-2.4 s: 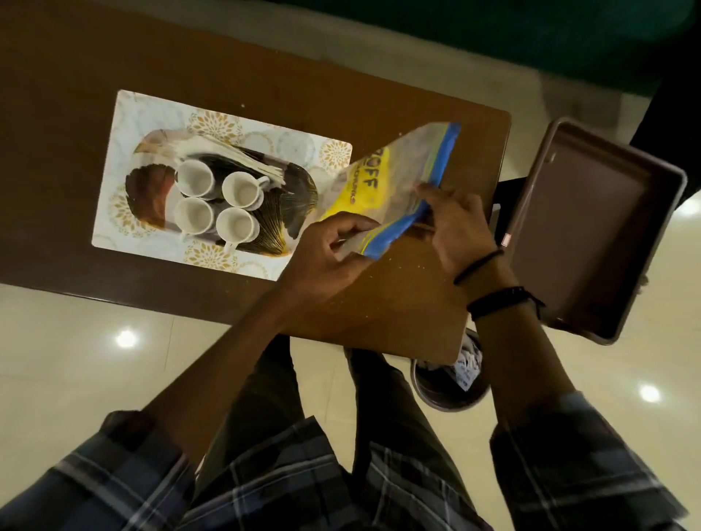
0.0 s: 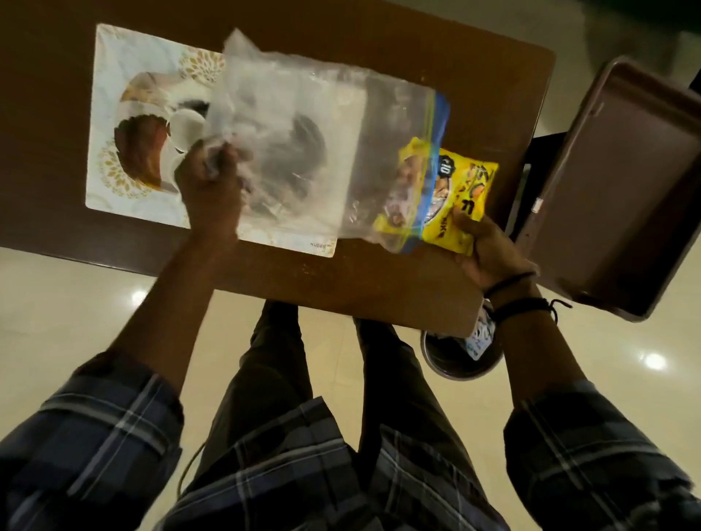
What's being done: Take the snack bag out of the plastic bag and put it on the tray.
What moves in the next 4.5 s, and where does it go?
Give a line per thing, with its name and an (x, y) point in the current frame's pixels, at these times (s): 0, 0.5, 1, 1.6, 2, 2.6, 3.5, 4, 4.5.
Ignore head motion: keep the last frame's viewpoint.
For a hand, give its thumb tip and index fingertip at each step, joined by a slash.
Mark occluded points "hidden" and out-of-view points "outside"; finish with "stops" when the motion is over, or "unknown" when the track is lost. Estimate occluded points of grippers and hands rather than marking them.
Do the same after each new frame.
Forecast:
clear plastic zip bag with blue seal: (326, 151) (291, 115) (445, 170) (493, 315) (478, 380) (507, 346) (480, 335) (477, 341) (477, 341)
yellow Zoff soya chunks packet: (438, 203) (412, 210) (421, 224) (421, 224) (421, 224) (421, 224) (421, 224) (421, 224) (416, 220)
left hand: (233, 147)/(238, 141) (222, 124)/(210, 109) (396, 170)/(406, 172) (483, 270)/(525, 230) (479, 371)/(474, 351) (527, 339)/(523, 343) (482, 322)/(478, 306) (420, 241)/(402, 208) (397, 201)/(391, 207)
right hand: (452, 213)/(442, 193) (425, 207)/(426, 218) (477, 210)/(494, 189) (548, 338)/(557, 323) (513, 389)/(532, 381) (497, 363)/(509, 360) (464, 345)/(484, 340) (479, 273)/(499, 264) (424, 236)/(427, 236)

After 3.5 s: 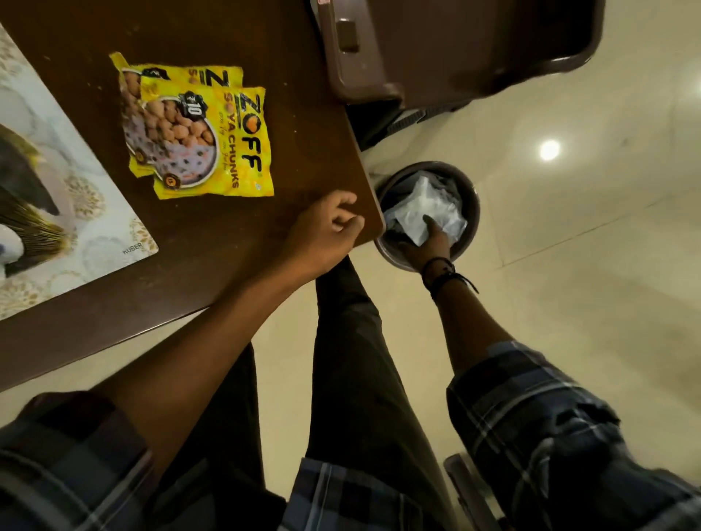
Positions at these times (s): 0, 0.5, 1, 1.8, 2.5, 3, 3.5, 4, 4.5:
yellow Zoff soya chunks packet: (206, 142) (206, 142) (188, 141) (83, 219) outside (26, 185) (24, 182) (22, 187) (15, 181)
yellow Zoff soya chunks packet: (179, 113) (179, 113) (150, 106) outside outside outside outside outside outside
left hand: (359, 214)/(352, 194) (177, 171)/(122, 142) (117, 136)/(146, 146) outside outside outside outside outside outside
right hand: (399, 238)/(426, 216) (287, 158)/(313, 125) (198, 158)/(220, 152) (41, 213)/outside outside (28, 217)/(51, 189) (28, 226)/(51, 169) (11, 217)/(42, 171) (2, 207)/(30, 154)

